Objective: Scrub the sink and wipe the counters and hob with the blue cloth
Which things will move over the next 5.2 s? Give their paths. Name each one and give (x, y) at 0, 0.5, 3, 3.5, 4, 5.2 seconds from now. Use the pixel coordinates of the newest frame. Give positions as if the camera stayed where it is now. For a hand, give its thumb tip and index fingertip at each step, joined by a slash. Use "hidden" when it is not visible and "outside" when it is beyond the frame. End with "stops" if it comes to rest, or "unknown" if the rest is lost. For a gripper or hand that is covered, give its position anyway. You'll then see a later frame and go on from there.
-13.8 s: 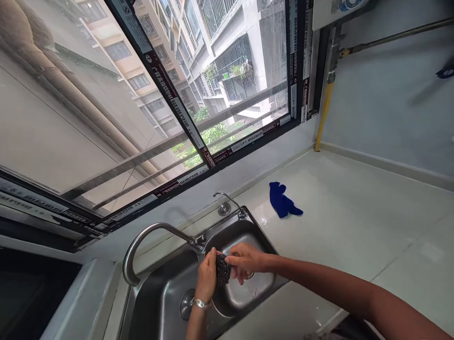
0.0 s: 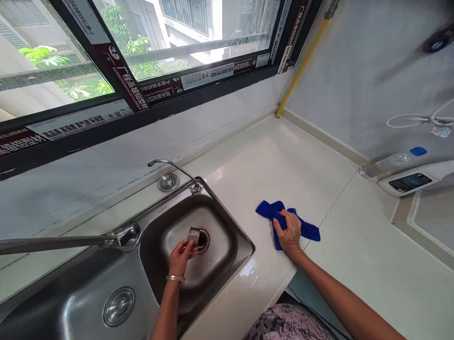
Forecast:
blue cloth: (284, 222) (284, 222) (284, 220) (284, 221) (283, 219) (339, 212)
metal drain strainer basket: (194, 236) (200, 248) (189, 241) (199, 241) (198, 240) hidden
left hand: (193, 242)/(191, 242) (202, 264)/(204, 256) (185, 244)/(188, 244) (200, 251)/(202, 245) (210, 256)/(208, 247) unknown
right hand: (276, 219)/(278, 215) (276, 219)/(278, 215) (276, 219)/(278, 215) (276, 219)/(278, 215) (273, 217)/(272, 209) (321, 204)/(334, 197)

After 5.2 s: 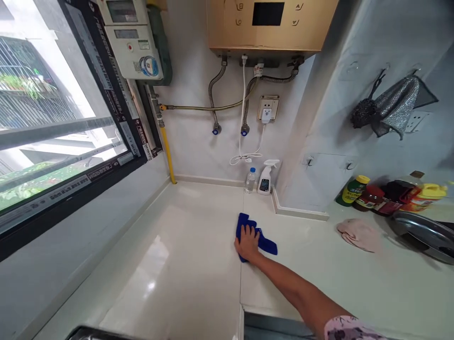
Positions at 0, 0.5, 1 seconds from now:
blue cloth: (252, 236) (241, 215) (192, 203)
right hand: (238, 240)/(243, 227) (230, 213)/(235, 204) (180, 208)/(184, 200)

